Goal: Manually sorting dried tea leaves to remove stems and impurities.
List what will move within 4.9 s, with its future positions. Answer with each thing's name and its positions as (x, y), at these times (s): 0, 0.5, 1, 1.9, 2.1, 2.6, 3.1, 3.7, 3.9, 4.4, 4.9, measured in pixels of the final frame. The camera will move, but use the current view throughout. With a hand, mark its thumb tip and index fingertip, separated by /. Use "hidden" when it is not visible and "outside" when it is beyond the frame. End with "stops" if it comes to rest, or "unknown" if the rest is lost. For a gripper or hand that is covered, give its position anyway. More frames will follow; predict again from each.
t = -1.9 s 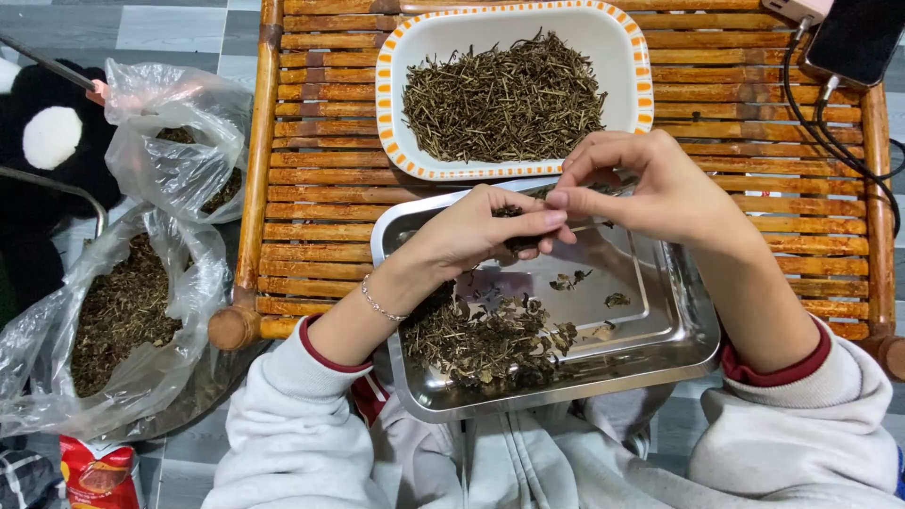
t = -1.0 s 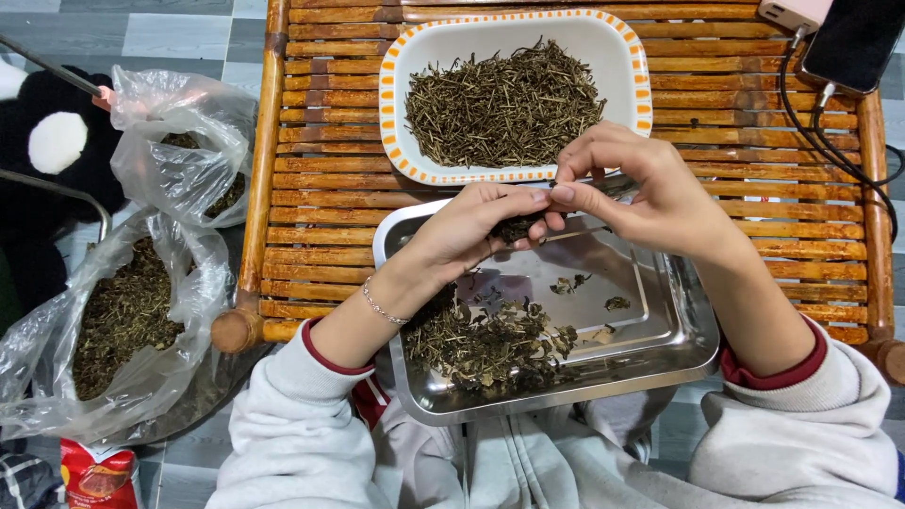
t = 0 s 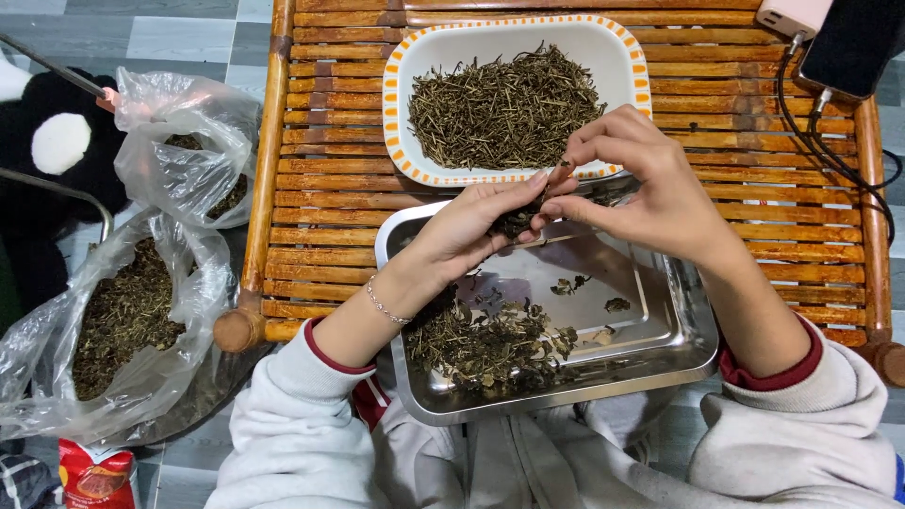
handful of dried tea leaves: (515, 221) (519, 224) (518, 224) (524, 259) (524, 280) (524, 280) (524, 280) hidden hidden hidden hidden
thin dried tea stem: hidden hidden hidden (570, 183) (578, 195) (572, 208) (568, 221) (580, 277) (589, 265) (604, 107) hidden
left hand: (544, 175)/(566, 202) (545, 176)/(559, 209) (542, 182)/(557, 212) (571, 222)/(586, 232) (571, 220)/(588, 204) (565, 203)/(570, 198) (565, 216)/(563, 217) (567, 272)/(571, 278) (568, 257)/(576, 260) (556, 237)/(561, 243) (517, 249)/(508, 245)
right hand: (551, 201)/(563, 175) (550, 198)/(557, 184) (561, 180)/(568, 183) (574, 191)/(578, 185) (583, 207)/(583, 200) (576, 226)/(576, 219) (577, 240)/(575, 237) (601, 281)/(594, 290) (606, 274)/(593, 274) (601, 112)/(622, 117) (540, 226)/(535, 218)

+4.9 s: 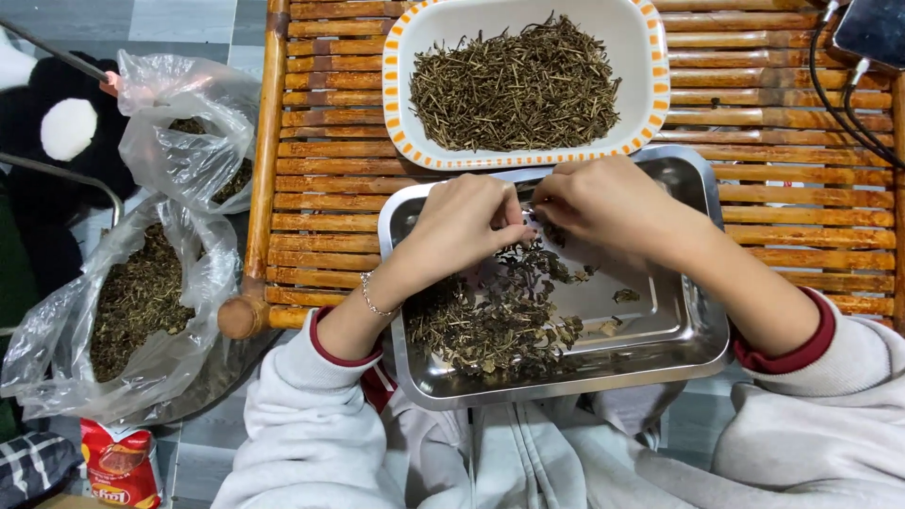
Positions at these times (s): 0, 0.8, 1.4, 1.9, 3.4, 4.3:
thin dried tea stem: (532, 215) (543, 198) (515, 140) hidden hidden hidden
left hand: (521, 233)/(513, 228) (536, 194)/(543, 194) (509, 143)/(515, 140) (503, 123)/(500, 102) (521, 136)/(518, 122) (515, 134)/(516, 131)
right hand: (547, 208)/(541, 201) (555, 202)/(550, 203) (550, 180)/(543, 176) (529, 210)/(535, 200) (523, 237)/(526, 224) (509, 222)/(509, 215)

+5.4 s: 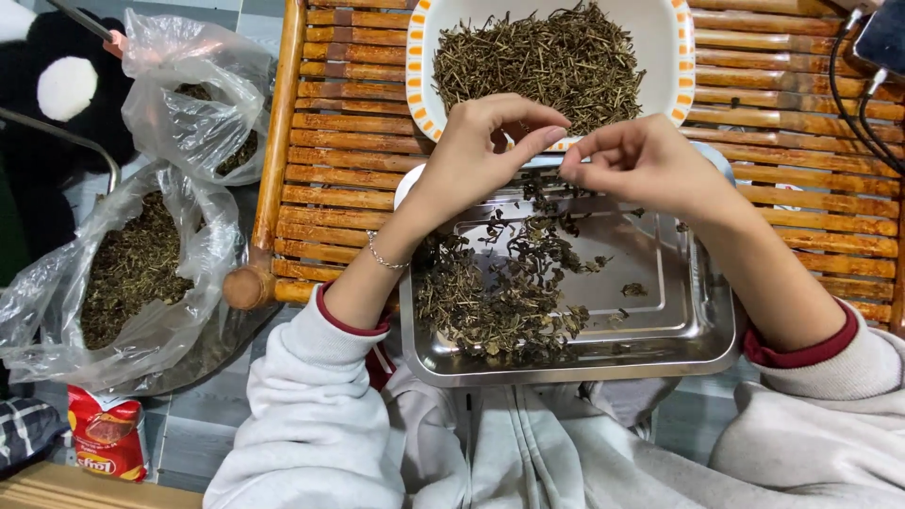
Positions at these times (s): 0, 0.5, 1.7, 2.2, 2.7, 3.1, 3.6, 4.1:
thin dried tea stem: (564, 161) (570, 143) (512, 74) hidden hidden hidden hidden hidden
left hand: (560, 134)/(568, 124) (569, 141)/(563, 139) (506, 72)/(503, 79) (551, 189)/(549, 187) (530, 189)/(532, 184) (517, 173)/(523, 163) (528, 226)/(526, 211) (532, 213)/(527, 209)
right hand: (562, 176)/(560, 173) (573, 164)/(572, 173) (569, 203)/(564, 198) (604, 181)/(593, 182) (594, 208)/(588, 210) (571, 237)/(574, 226) (567, 232)/(569, 225) (565, 242)/(581, 233)

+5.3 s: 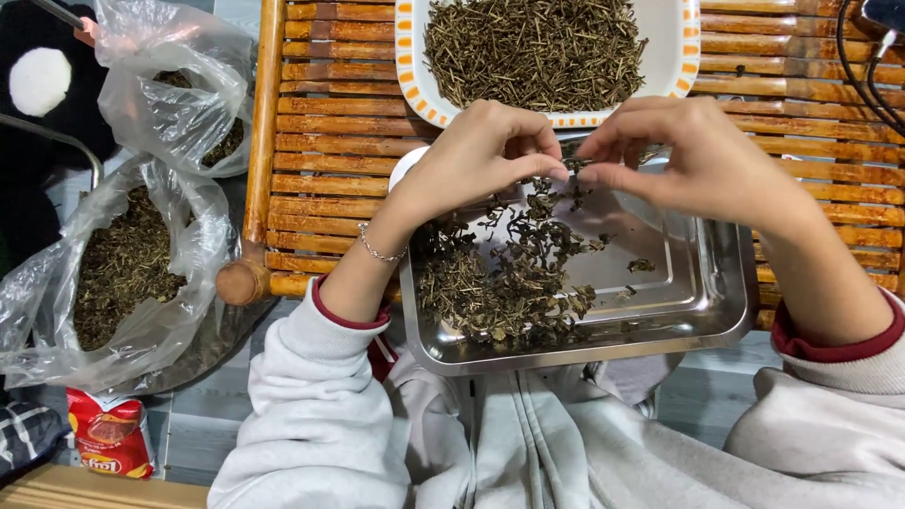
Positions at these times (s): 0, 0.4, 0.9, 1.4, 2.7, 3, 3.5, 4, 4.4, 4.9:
thin dried tea stem: (573, 167) (569, 170) (617, 52) hidden hidden hidden hidden hidden hidden hidden
left hand: (572, 172)/(559, 175) (577, 187)/(561, 190) (557, 192)/(551, 180) (533, 204)/(517, 193) (562, 171)/(555, 174) (539, 168)/(539, 179) (531, 196)/(526, 184) (537, 175)/(539, 176) (534, 183)/(524, 181) (538, 182)/(529, 181)
right hand: (586, 184)/(583, 163) (577, 174)/(576, 167) (616, 57)/(619, 40) (561, 202)/(554, 194) (570, 173)/(570, 159) (576, 165)/(574, 155) (563, 193)/(562, 185) (569, 211)/(568, 203) (554, 190)/(551, 180) (555, 194)/(553, 187)

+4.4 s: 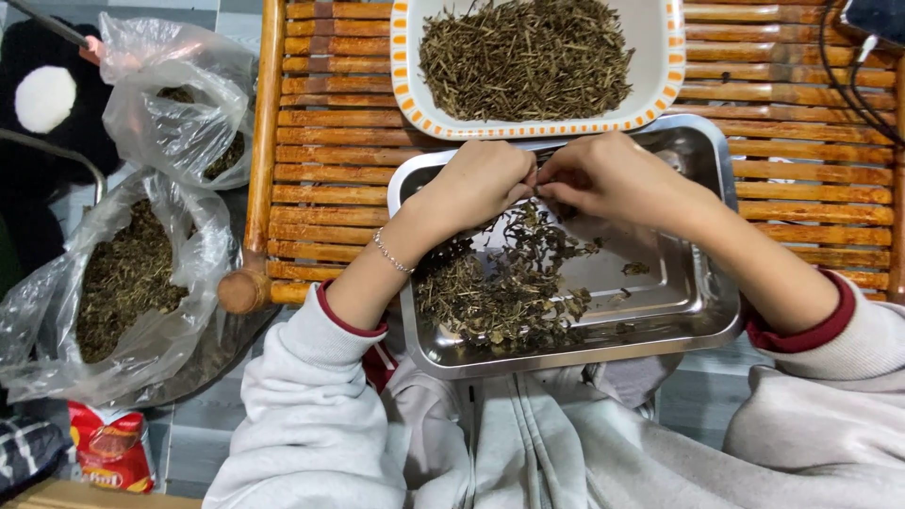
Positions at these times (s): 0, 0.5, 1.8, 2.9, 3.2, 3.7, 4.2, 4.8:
left hand: (528, 188)/(519, 187) (531, 188)/(523, 187) (558, 144)/(560, 157) (519, 203)/(522, 198) (516, 203)/(519, 204) (509, 218)/(513, 215) (522, 223)/(521, 217) (522, 219)/(521, 209)
right hand: (546, 194)/(544, 185) (547, 198)/(546, 192) (566, 155)/(570, 154) (545, 211)/(548, 204) (586, 136)/(580, 125) (550, 219)/(548, 217) (546, 233)/(547, 226) (534, 235)/(543, 231)

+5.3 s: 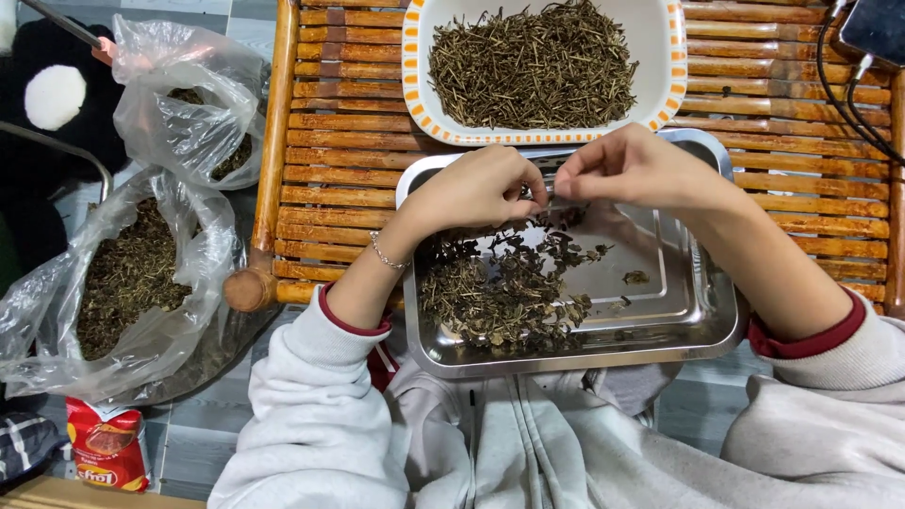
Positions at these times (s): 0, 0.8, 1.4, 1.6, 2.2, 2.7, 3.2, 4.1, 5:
left hand: (536, 208)/(540, 208) (530, 206)/(536, 198) (531, 207)/(535, 197) (530, 207)/(536, 198) (531, 207)/(536, 196) (533, 208)/(536, 199) (534, 207)/(537, 199) (548, 206)/(561, 208) (521, 223)/(521, 214)
right hand: (565, 191)/(561, 200) (584, 216)/(574, 211) (572, 225)/(571, 219) (571, 223)/(570, 217) (559, 226)/(571, 225) (605, 134)/(591, 118) (594, 265)/(599, 252) (569, 190)/(566, 193) (563, 211)/(558, 210)

